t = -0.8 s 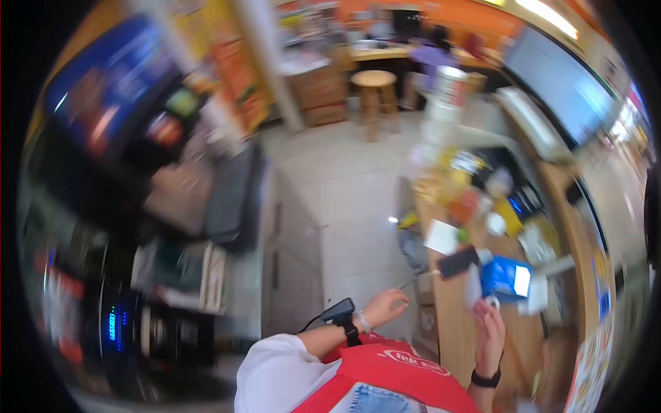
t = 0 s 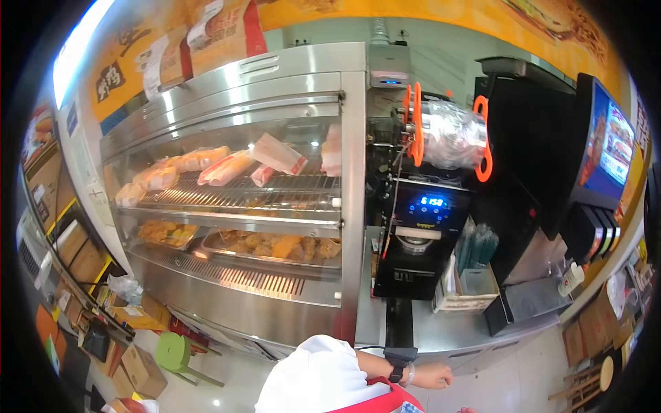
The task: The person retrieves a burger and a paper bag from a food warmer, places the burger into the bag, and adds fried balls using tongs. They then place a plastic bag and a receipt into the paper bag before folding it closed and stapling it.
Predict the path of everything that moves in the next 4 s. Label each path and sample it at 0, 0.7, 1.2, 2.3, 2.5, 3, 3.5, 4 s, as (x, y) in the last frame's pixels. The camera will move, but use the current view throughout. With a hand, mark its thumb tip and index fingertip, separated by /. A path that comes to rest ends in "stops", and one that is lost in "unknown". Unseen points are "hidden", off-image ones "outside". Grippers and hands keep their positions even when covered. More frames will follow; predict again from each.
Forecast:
left hand: (444, 386)/(445, 384) (463, 401)/(466, 400) outside outside outside outside outside outside
right hand: (476, 411)/(468, 405) outside outside outside outside outside outside outside

